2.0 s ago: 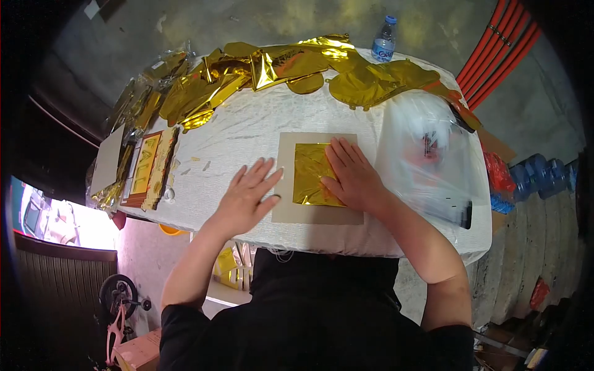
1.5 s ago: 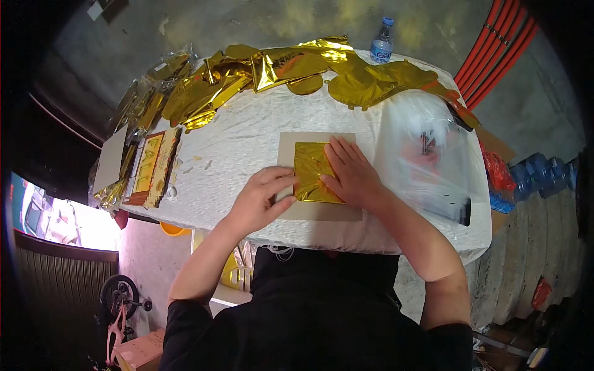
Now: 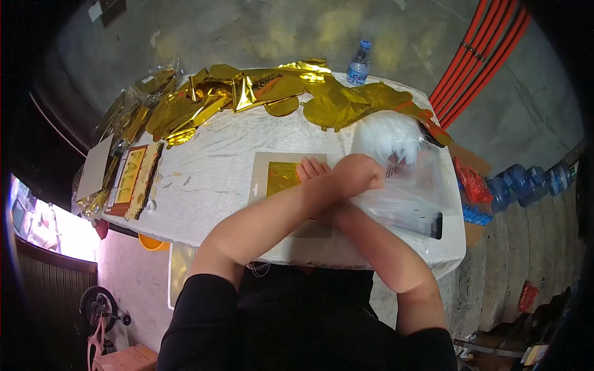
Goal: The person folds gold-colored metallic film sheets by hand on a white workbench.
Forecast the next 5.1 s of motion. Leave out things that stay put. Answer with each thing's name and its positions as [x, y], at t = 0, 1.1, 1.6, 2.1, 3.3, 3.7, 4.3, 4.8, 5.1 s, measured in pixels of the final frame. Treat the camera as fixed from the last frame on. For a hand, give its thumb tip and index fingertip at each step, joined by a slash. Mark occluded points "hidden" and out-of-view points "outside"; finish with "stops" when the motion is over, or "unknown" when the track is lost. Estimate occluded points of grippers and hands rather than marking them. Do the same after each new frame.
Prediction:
clear plastic bag with warning text: [394, 172] [200, 178] [199, 176] [202, 177] [199, 177] [202, 176] [203, 175] [212, 179] [219, 180]
left hand: [374, 185]/[371, 181] [178, 220]/[174, 213] [232, 218]/[232, 204] [252, 186]/[252, 177] [238, 172]/[231, 174] [240, 174]/[234, 165] [236, 167]/[233, 169] [244, 177]/[240, 177] [249, 178]/[246, 176]
right hand: [299, 196]/[299, 165] [296, 197]/[301, 165] [296, 198]/[301, 165] [295, 197]/[301, 165] [283, 193]/[291, 162] stops

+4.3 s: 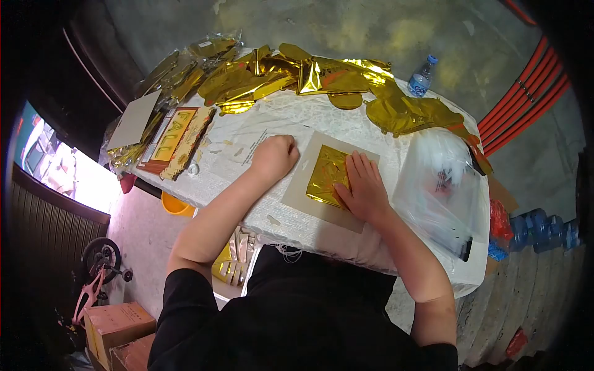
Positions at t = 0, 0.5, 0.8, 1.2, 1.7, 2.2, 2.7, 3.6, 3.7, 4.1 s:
clear plastic bag with warning text: [258, 149] [267, 156] [275, 158] [283, 158] [281, 161] [283, 161] stops
left hand: [295, 149]/[291, 150] [302, 161]/[297, 160] [307, 163]/[303, 160] [317, 164]/[313, 159] [313, 179]/[315, 167] [321, 170]/[315, 165] [322, 173]/[318, 165] [320, 181]/[322, 147] [322, 189]/[322, 153] [328, 192]/[323, 151]

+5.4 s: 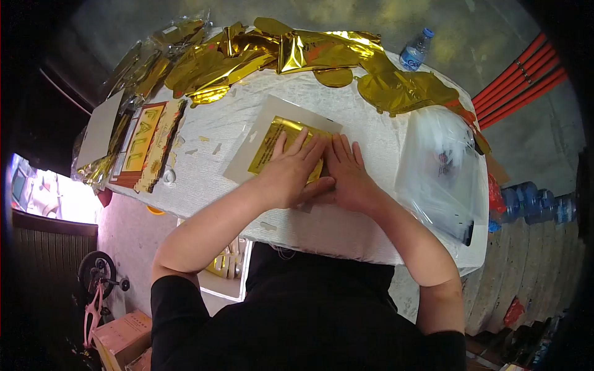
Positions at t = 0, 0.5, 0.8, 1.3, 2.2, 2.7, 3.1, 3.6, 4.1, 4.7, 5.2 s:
folded gold foil square: [291, 154] [298, 159] [303, 165] [302, 164] [291, 159] [301, 166] [307, 168] [295, 161] stops
gray cardboard backing card: [286, 153] [293, 157] [300, 162] [300, 162] [289, 158] [299, 163] [307, 166] [294, 159] stops
clear plastic bag with warning text: [283, 153] [291, 157] [300, 162] [300, 162] [289, 158] [299, 163] [307, 166] [294, 159] stops
left hand: [327, 183]/[323, 140] [310, 210]/[327, 164] [290, 211]/[301, 177] [318, 247]/[325, 223] [317, 250]/[328, 221] [319, 242]/[329, 222] [321, 236]/[330, 219] [320, 190]/[317, 177] [318, 188]/[317, 177] [326, 236]/[330, 210] [322, 238]/[326, 209]
right hand: [310, 201]/[327, 139] [343, 177]/[345, 152] [351, 192]/[355, 170] [329, 196]/[329, 194] [318, 191]/[322, 190] [369, 195]/[373, 195] [446, 175]/[447, 172] [439, 147]/[446, 146] [437, 176]/[441, 179] [336, 195]/[342, 194] [326, 192]/[327, 191]

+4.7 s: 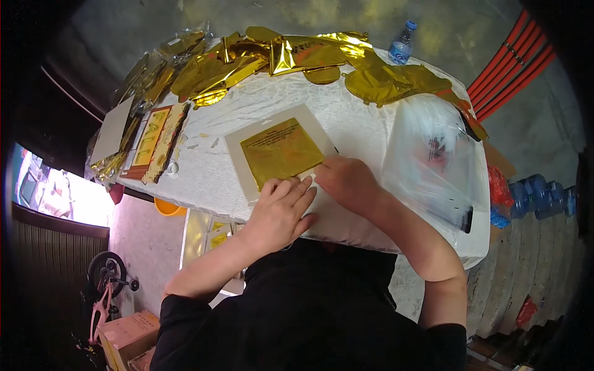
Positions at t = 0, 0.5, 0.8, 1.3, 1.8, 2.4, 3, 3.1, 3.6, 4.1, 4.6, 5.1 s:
folded gold foil square: [283, 153] [283, 153] [283, 153] [276, 152] [276, 153] [276, 153] [291, 169] [292, 169] [292, 166] stops
gray cardboard backing card: [281, 151] [281, 151] [281, 151] [275, 150] [276, 151] [275, 149] [291, 165] [291, 166] [290, 162] stops
clear plastic bag with warning text: [281, 151] [281, 151] [281, 151] [275, 150] [276, 151] [275, 149] [291, 165] [291, 166] [290, 162] stops
left hand: [311, 217]/[313, 192] [308, 220]/[309, 191] [308, 219]/[309, 193] [278, 157]/[278, 152] [257, 125]/[253, 123] [256, 116]/[254, 118] [279, 126]/[276, 128] [279, 125]/[274, 128] [279, 148]/[278, 131] [307, 191]/[311, 171] [314, 189]/[316, 182] [313, 184]/[314, 178]
right hand: [321, 179]/[327, 178] [313, 177]/[314, 176] [311, 177]/[312, 176] [312, 177]/[312, 175] [313, 178]/[314, 177] [316, 177]/[317, 177] [304, 113]/[307, 117] [304, 114]/[308, 118] [310, 146]/[306, 131] [370, 172]/[379, 171] [366, 182]/[373, 183] [341, 186]/[348, 186]

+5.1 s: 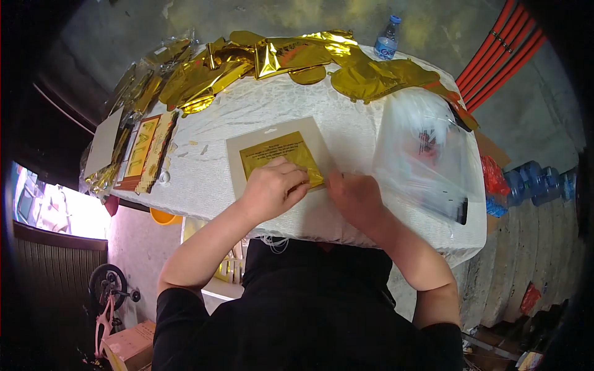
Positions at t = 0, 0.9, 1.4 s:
left hand: [302, 185]/[304, 179] [304, 193]/[304, 184] [301, 233]/[306, 213]
right hand: [332, 186]/[339, 185] [328, 188]/[334, 185] [321, 194]/[325, 186]

